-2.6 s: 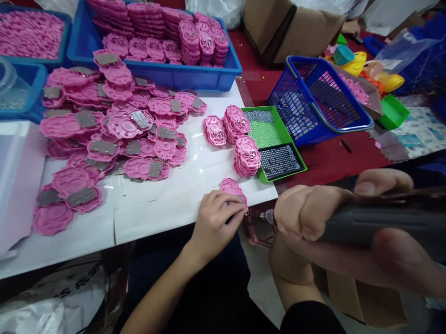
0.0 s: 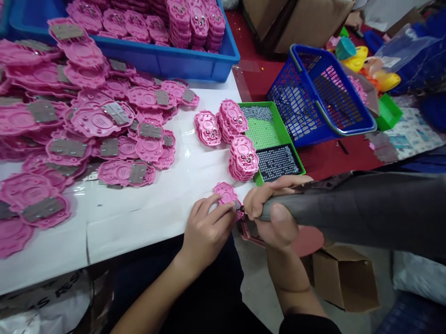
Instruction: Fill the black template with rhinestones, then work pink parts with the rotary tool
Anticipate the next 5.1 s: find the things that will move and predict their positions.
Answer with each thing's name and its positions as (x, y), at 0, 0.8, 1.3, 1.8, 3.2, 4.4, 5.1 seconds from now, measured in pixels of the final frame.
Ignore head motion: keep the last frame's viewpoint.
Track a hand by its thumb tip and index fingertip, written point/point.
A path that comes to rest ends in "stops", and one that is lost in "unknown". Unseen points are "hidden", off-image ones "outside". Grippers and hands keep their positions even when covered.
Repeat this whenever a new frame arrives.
gray rotary tool: hidden (370, 215) (420, 244) hidden (363, 184) (354, 190) (385, 195)
left hand: (233, 214)/(236, 213) (233, 214)/(237, 212) (237, 218)/(240, 218) (241, 224)/(246, 224) (235, 214)/(233, 205) (236, 214)/(234, 201) (240, 215)/(239, 204)

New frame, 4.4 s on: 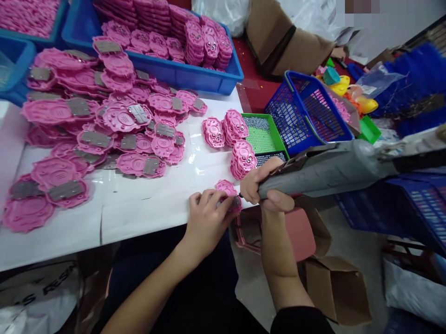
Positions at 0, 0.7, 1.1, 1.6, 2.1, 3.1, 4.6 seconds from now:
gray rotary tool: (324, 173) (345, 179) (396, 156) (360, 145) (355, 143) (341, 191) (392, 163)
right hand: (268, 195)/(265, 181) (304, 182)/(300, 177) (343, 151)/(341, 149) (322, 142)/(317, 142) (317, 140)/(311, 143) (290, 189)/(291, 181) (343, 156)/(339, 152)

